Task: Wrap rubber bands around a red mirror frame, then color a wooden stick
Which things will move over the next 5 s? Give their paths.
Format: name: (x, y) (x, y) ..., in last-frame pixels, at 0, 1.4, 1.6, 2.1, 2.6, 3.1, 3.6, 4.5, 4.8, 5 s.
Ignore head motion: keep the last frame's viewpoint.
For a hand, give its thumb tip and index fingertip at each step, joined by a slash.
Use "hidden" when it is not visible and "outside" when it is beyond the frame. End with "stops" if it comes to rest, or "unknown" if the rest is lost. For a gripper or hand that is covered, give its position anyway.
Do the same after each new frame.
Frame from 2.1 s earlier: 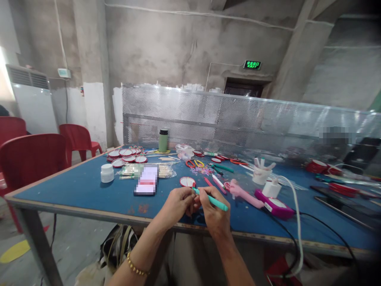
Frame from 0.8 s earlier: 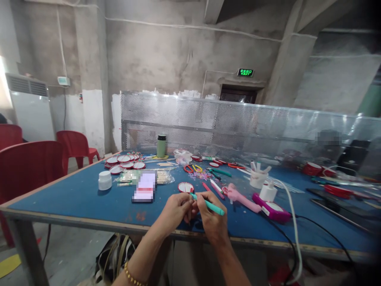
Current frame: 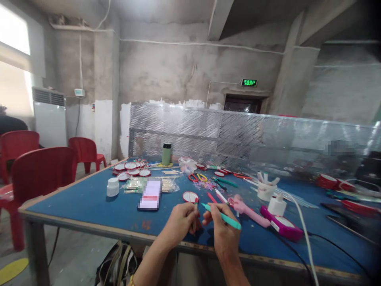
teal marker pen: (222, 216) (223, 216) (223, 216) (223, 217) (223, 216) (239, 216) (217, 213) (221, 217) stops
right hand: (212, 203)/(210, 209) (212, 203)/(211, 212) (211, 203)/(210, 212) (213, 203)/(211, 213) (214, 205)/(211, 212) (227, 204)/(223, 206) (207, 203)/(206, 210) (210, 207)/(208, 214) stops

